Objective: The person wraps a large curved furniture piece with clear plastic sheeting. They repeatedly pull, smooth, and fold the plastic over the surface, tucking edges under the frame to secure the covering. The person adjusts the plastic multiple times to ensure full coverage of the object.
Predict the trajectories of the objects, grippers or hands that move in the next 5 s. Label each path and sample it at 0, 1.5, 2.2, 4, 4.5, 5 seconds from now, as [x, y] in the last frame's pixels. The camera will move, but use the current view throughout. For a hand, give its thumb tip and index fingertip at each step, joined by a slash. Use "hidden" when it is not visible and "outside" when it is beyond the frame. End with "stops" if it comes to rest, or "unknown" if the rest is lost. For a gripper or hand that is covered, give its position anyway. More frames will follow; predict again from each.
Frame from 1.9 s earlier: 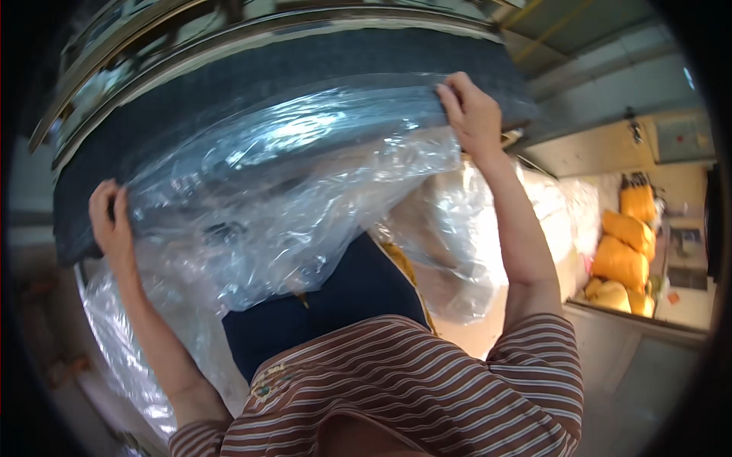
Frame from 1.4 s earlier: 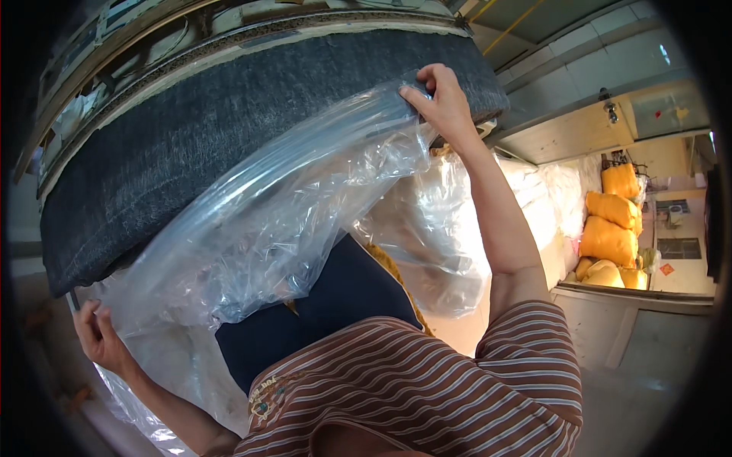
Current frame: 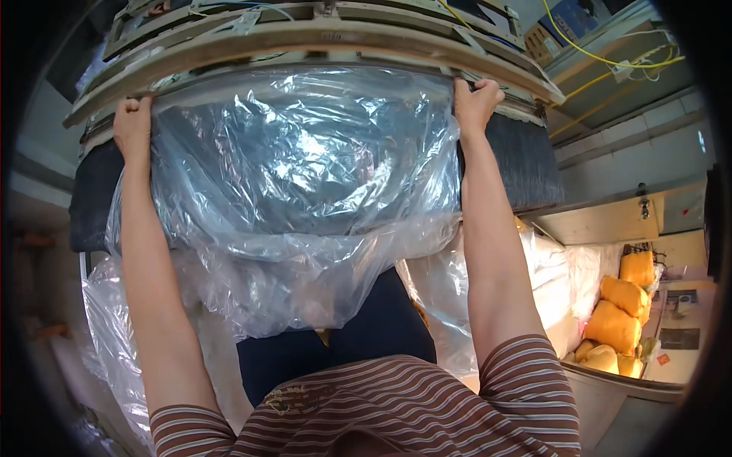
clear plastic sheet: [307, 189] [331, 234] [323, 241] [336, 219] [333, 278] [366, 339]
left hand: [147, 96]/[141, 109] [367, 115]/[356, 88] [403, 131]/[392, 119] [242, 119]/[242, 127] [208, 239]/[204, 221] [389, 271]/[398, 257]
right hand: [463, 81]/[477, 83] [445, 120]/[444, 119] [472, 111]/[467, 110] [435, 120]/[437, 118] [414, 203]/[407, 206] [437, 275]/[414, 282]

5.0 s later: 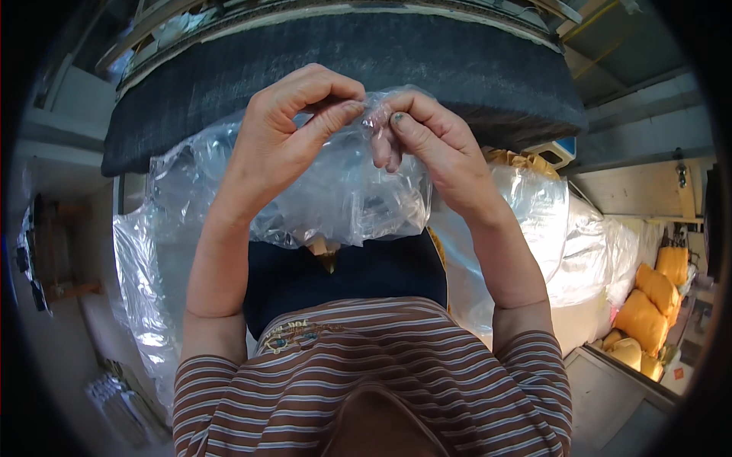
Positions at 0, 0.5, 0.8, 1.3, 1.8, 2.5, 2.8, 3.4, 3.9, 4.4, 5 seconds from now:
clear plastic sheet: [326, 189] [227, 203] [250, 200] [239, 205] [397, 128] [333, 126] [280, 143] [253, 131] [298, 124] [340, 142] [345, 169]
left hand: [350, 114]/[358, 100] [345, 186]/[346, 167] [345, 279]/[349, 282] [25, 255]/[24, 226] [124, 152]/[124, 149] [116, 111]/[115, 114] [96, 134]/[95, 136] [118, 98]/[120, 101] [117, 101]/[117, 102] [124, 102]/[121, 104] [111, 105]/[111, 107]
right hand: [400, 118]/[375, 124] [381, 198]/[364, 164] [423, 119]/[410, 125] [609, 188]/[602, 176] [580, 89]/[585, 82] [584, 73]/[593, 75] [456, 81]/[441, 107] [363, 167]/[364, 153] [518, 149]/[510, 134] [622, 205]/[607, 174] [562, 120]/[550, 124]

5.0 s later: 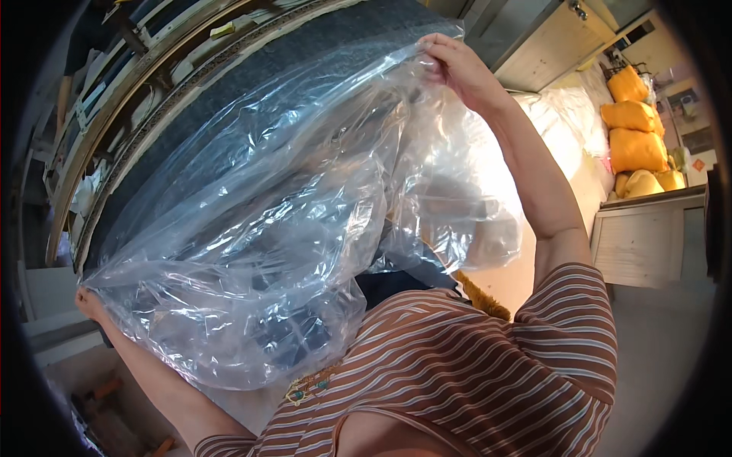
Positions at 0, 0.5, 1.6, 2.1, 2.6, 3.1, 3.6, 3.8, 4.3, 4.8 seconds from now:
clear plastic sheet: [286, 217] [278, 210] [234, 202] [231, 194] [228, 193] [281, 191] [285, 177] [254, 198] [239, 193] [268, 206]
left hand: [79, 284]/[80, 286] [74, 326]/[74, 322] [81, 255]/[83, 255] [80, 242]/[83, 252] [83, 251]/[85, 252] [79, 278]/[76, 273] [136, 180]/[132, 186] [119, 230]/[116, 238] [114, 253]/[113, 258] [118, 255]/[117, 258]
right hand: [427, 48]/[420, 59] [390, 56]/[399, 59] outside outside outside [459, 114]/[460, 117] [387, 126]/[384, 124] [350, 153]/[337, 167] [363, 42]/[339, 39] [393, 55]/[394, 39]

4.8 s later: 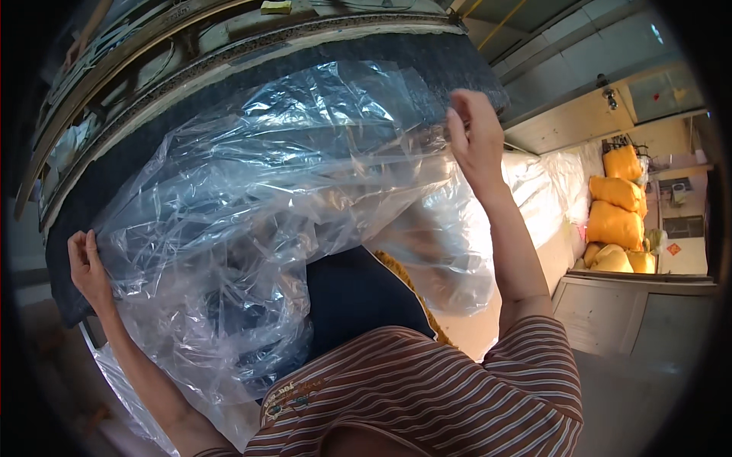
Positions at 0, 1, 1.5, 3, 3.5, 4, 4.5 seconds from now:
clear plastic sheet: [263, 217] [242, 245] [233, 213] [224, 237] [271, 239] [332, 208] [297, 217]
left hand: [89, 235]/[87, 236] [101, 352]/[105, 351] [67, 212]/[71, 211] [106, 297]/[103, 298] [146, 301]/[143, 299] [221, 275]/[215, 289] [209, 275]/[205, 282]
right hand: [453, 111]/[460, 95] [348, 50]/[347, 50] [374, 18]/[379, 23] [448, 50]/[442, 47] [431, 60]/[437, 60] [437, 63]/[444, 60] [427, 64]/[432, 59]

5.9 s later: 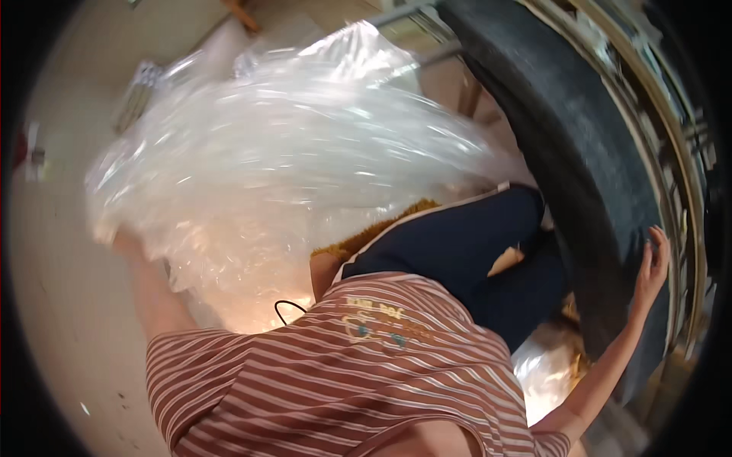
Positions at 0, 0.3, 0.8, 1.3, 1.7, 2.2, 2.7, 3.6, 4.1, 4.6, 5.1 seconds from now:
clear plastic sheet: [292, 154] [236, 180] [229, 195] stops
clear plastic sheet: hidden hidden hidden hidden [520, 370] [522, 370] [543, 394] [583, 312] [549, 265] [571, 229] [572, 219]
left hand: [165, 178]/[152, 179] [109, 212]/[97, 221] [369, 181]/[365, 164] [294, 229]/[291, 225] [454, 97]/[448, 99] [608, 157]/[600, 154] [630, 258]/[623, 259] [581, 58]/[576, 46] [533, 55]/[537, 33] [559, 82]/[553, 48] [552, 45]/[540, 20]
right hand: [651, 238]/[653, 222] [649, 289]/[653, 281] [653, 280]/[657, 272] [647, 325]/[649, 321] [552, 395]/[550, 394] [530, 377]/[524, 384] [547, 411]/[548, 409] [687, 323]/[693, 315] [640, 358]/[648, 354] [665, 355]/[666, 361] [646, 386]/[643, 391]

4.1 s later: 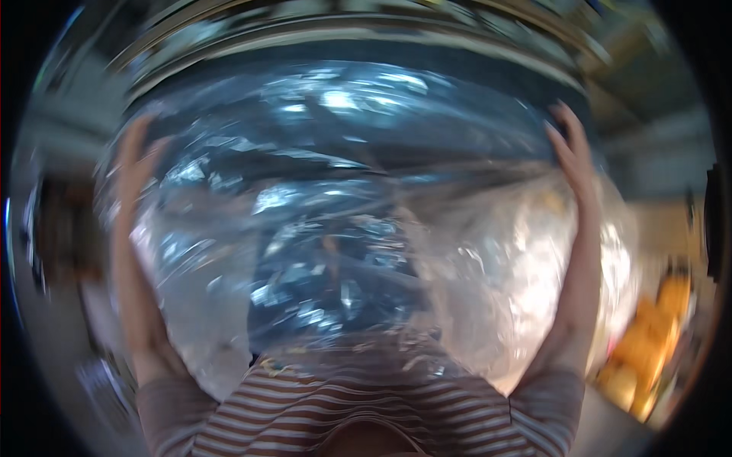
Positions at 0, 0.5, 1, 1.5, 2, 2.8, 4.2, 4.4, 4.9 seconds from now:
clear plastic sheet: [360, 211] [335, 169] [343, 149] [331, 148] [343, 137] [361, 111] stops
clear plastic sheet: hidden [132, 286] [132, 286] [132, 286] [140, 296] [134, 325] [464, 290] [452, 395] [229, 357]
left hand: [152, 142]/[141, 122] [179, 127]/[158, 111] [171, 93]/[154, 88] [131, 174]/[131, 175] [155, 267]/[155, 270] [246, 357]/[249, 340] [398, 177]/[400, 181] [445, 157]/[443, 157] [118, 231]/[113, 220]
right hand: [552, 130]/[555, 114] [573, 90]/[583, 89] [598, 120]/[603, 124] [475, 78]/[473, 56] [485, 70]/[483, 52] [170, 256]/[175, 246] [625, 397]/[631, 390] [599, 299]/[618, 278] [615, 214]/[610, 202]

